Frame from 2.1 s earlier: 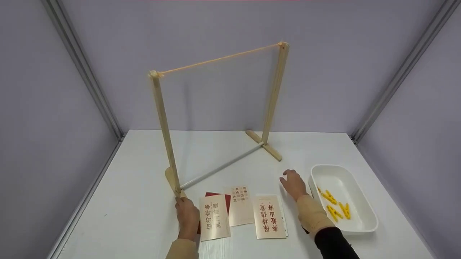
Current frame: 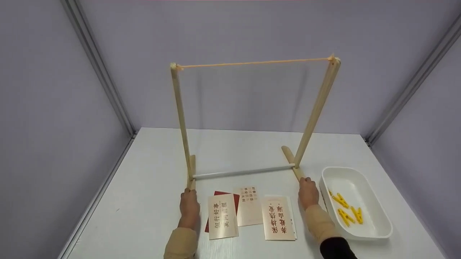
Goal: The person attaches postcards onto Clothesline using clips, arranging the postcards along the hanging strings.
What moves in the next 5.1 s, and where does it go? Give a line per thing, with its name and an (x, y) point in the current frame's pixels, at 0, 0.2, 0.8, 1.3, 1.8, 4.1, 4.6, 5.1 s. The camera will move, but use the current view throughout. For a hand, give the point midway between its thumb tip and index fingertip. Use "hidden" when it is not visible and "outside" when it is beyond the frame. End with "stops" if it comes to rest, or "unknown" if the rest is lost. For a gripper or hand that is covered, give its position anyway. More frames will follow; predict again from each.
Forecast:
white plastic tray: (355, 202) (355, 202) (355, 202) (355, 202) (355, 202) (352, 202) (348, 201) (342, 197)

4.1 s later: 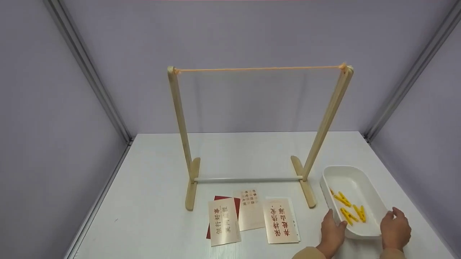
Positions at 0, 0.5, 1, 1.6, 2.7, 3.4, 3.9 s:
white plastic tray: (354, 201) (350, 199) (344, 196) stops
yellow clothespin: (348, 216) (348, 216) (348, 216) (348, 216) (339, 205) (351, 196) (347, 200)
left hand: (339, 216) (336, 212) (330, 210) (327, 211) stops
right hand: (393, 210) (389, 212) (381, 208) (373, 202) (339, 209) (348, 196) (345, 199)

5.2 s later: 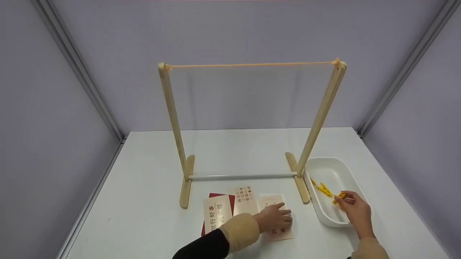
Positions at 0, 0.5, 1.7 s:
left hand: (278, 226) (281, 229) (282, 211)

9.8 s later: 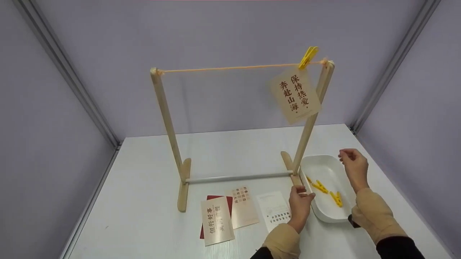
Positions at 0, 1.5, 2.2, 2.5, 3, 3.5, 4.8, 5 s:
yellow clothespin: (336, 199) (336, 190) stops

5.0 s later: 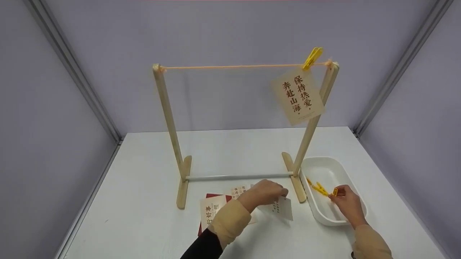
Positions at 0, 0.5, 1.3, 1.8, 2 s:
yellow clothespin: (335, 192) (335, 192) (337, 173) (340, 116) (328, 91)
white postcard with small dark text: (275, 205) (274, 189) (272, 148) (267, 124) (267, 112)
left hand: (279, 198) (272, 180) (259, 144) (252, 122) (251, 113)
right hand: (332, 192) (332, 192) (339, 170) (346, 116) (338, 96)

